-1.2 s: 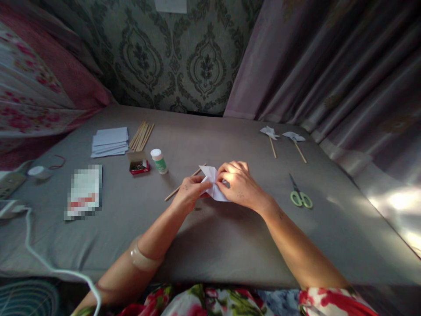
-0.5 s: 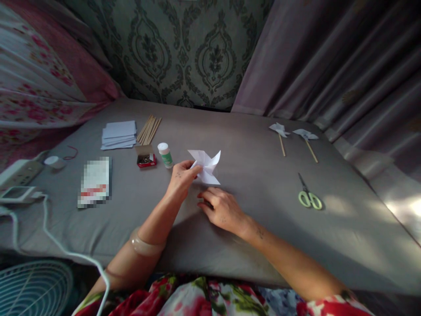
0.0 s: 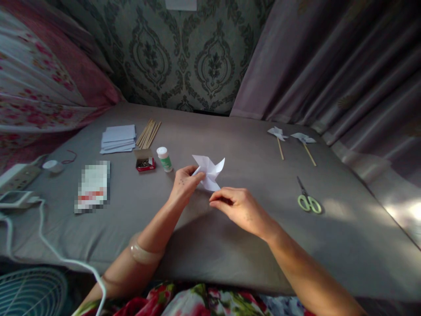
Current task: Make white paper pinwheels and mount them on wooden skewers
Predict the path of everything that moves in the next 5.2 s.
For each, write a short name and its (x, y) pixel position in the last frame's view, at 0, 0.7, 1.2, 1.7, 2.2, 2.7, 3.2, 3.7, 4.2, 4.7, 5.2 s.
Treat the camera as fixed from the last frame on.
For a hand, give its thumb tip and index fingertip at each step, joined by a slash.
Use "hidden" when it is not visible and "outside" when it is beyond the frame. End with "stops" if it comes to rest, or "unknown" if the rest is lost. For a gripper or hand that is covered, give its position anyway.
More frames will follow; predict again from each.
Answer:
white paper pinwheel: (208, 173) (216, 177) (216, 174) (217, 173) (218, 173) (219, 172) (222, 181) (223, 187) (222, 189) stops
left hand: (205, 174)/(206, 174) (211, 179)/(214, 178) (214, 178)/(216, 179) (215, 178)/(216, 178) (216, 179)/(219, 177) (215, 182)/(219, 178) (217, 185)/(221, 182) (221, 191)/(222, 189) (220, 192)/(223, 191) (220, 192)/(222, 192) (221, 191)/(221, 194)
right hand: (211, 203)/(209, 205) (218, 178)/(216, 182) (219, 177)/(217, 179) (219, 177)/(217, 179) (220, 177)/(219, 179) (219, 178)/(222, 178) (220, 182)/(222, 181) (222, 188)/(222, 186) (221, 188)/(220, 189) stops

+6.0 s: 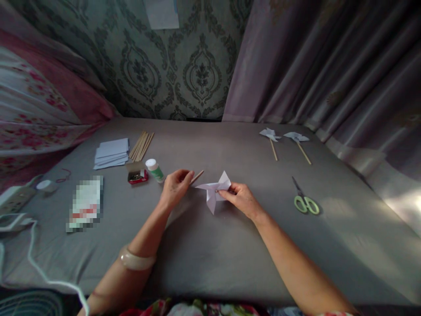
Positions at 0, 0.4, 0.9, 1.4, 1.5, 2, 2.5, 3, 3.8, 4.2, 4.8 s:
white paper pinwheel: (214, 190) (217, 187) (233, 177) (237, 176) (238, 176) (238, 164) (230, 158) (230, 162) (227, 163) stops
wooden skewer: (194, 179) (195, 177) (190, 169) (187, 186) (188, 186) (199, 183) (200, 181) (206, 183) stops
left hand: (195, 173)/(195, 177) (194, 180)/(194, 181) (195, 166)/(196, 164) (193, 174)/(196, 167) (193, 174)/(197, 167) (202, 182)/(209, 177) (204, 184)/(209, 175) (208, 187)/(213, 178) stops
right hand: (218, 192)/(215, 190) (220, 190)/(217, 186) (233, 182)/(231, 181) (237, 180)/(235, 180) (238, 179)/(237, 179) (234, 166)/(232, 164) (224, 152)/(222, 159) (221, 158)/(223, 163) (216, 161)/(222, 167) (216, 163)/(221, 166) (222, 160)/(223, 166)

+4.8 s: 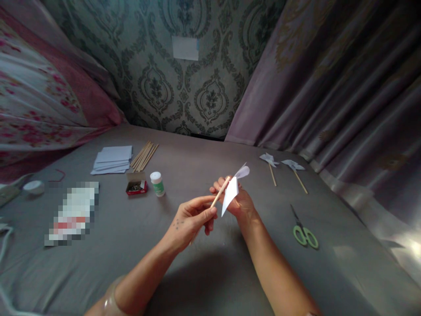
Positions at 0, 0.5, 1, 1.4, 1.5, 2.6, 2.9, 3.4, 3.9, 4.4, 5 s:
white paper pinwheel: (234, 186) (234, 186) (229, 179) (221, 177) (221, 177) (219, 184) (231, 190) (239, 192) (221, 181) (222, 184) (227, 202)
wooden skewer: (212, 205) (212, 205) (211, 202) (208, 200) (203, 220) (202, 223) (214, 206) (220, 204) (211, 202) (210, 211) (216, 213)
small metal thumbtack: hidden hidden hidden hidden hidden hidden hidden hidden (221, 181) (222, 185) (228, 203)
left hand: (218, 210)/(221, 198) (218, 210)/(222, 198) (216, 207)/(217, 196) (215, 204)/(214, 200) (216, 205)/(215, 201) (216, 206)/(215, 204) (218, 210)/(221, 202) (218, 216)/(224, 204) (216, 206)/(218, 202) (219, 207)/(217, 206) (215, 218)/(215, 220)
right hand: (232, 183)/(230, 188) (232, 184)/(230, 190) (226, 182)/(226, 182) (221, 178)/(219, 178) (220, 178)/(220, 182) (218, 182)/(217, 184) (227, 187)/(226, 184) (231, 186)/(232, 191) (240, 174)/(223, 175) (240, 178)/(237, 179) (239, 191)/(238, 191)

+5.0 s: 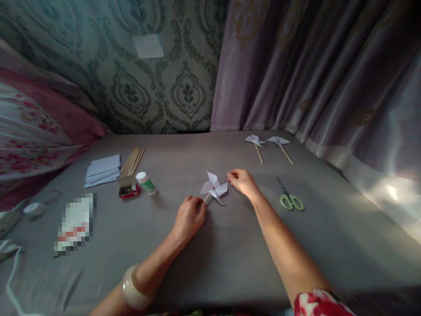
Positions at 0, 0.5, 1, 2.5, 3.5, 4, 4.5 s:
white paper pinwheel: (214, 188) (214, 189) (214, 190) (215, 190) (214, 189) (214, 189) (215, 156)
wooden skewer: (205, 199) (194, 216) hidden (193, 217) (194, 215) (198, 210) (203, 181)
small metal thumbtack: (214, 188) hidden hidden hidden (214, 189) (214, 190) (215, 156)
left hand: (204, 204)/(205, 205) (202, 188)/(202, 183) (206, 191)/(208, 185) (216, 196)/(213, 188) (209, 190)/(202, 181) (191, 224)/(189, 228) (202, 196)/(202, 196)
right hand: (226, 176)/(225, 176) (222, 181)/(217, 181) (221, 184)/(216, 185) (221, 193)/(223, 193) (226, 181)/(225, 184) (229, 178)/(227, 182) (249, 156)/(245, 153)

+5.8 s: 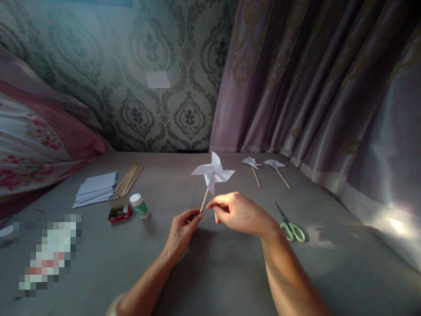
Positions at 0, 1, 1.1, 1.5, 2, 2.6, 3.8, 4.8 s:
white paper pinwheel: (213, 172) (222, 176) (215, 171) (216, 173) (210, 170) (203, 168) (190, 170) (212, 162)
wooden skewer: (204, 201) (205, 197) (203, 199) (205, 201) (202, 199) (199, 204) (195, 200) (218, 188)
small metal thumbtack: (214, 172) (216, 172) (217, 172) (216, 173) (210, 171) (203, 168) (190, 169) (212, 163)
left hand: (205, 215)/(204, 213) (201, 213)/(199, 213) (201, 213)/(201, 211) (204, 215)/(204, 213) (203, 214)/(203, 211) (203, 213)/(203, 210) (200, 213)/(199, 210) (198, 208)/(198, 210)
right hand: (219, 205)/(207, 200) (229, 207)/(225, 204) (230, 204)/(226, 201) (242, 180)/(234, 166) (218, 203)/(216, 208) (201, 187)/(201, 194) (199, 223)/(197, 225) (222, 204)/(221, 203)

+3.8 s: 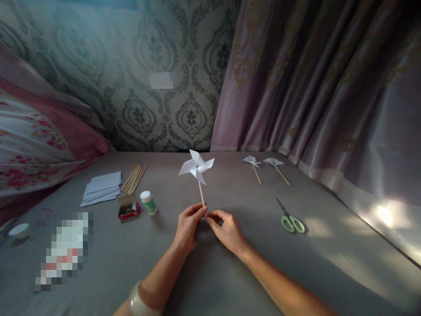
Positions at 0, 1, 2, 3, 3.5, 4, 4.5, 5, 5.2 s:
white paper pinwheel: (197, 167) (215, 160) (231, 157) stops
wooden skewer: (202, 196) (222, 185) (234, 170) stops
small metal thumbtack: (197, 167) (216, 160) hidden hidden hidden hidden hidden hidden hidden
left hand: (208, 207)/(206, 206) (206, 203)/(205, 206) (209, 204)/(207, 209) (209, 204)/(208, 210) (209, 204)/(209, 210) (208, 205)/(209, 210) (209, 210)/(211, 216) (213, 215)/(212, 222) (211, 213)/(210, 218)
right hand: (207, 217)/(204, 219) (226, 200)/(225, 199) (239, 179)/(238, 178) (237, 178)/(236, 179) (238, 178)/(236, 179) (239, 182)/(239, 184) (231, 198)/(229, 201) (225, 207)/(222, 207) (225, 208)/(222, 207)

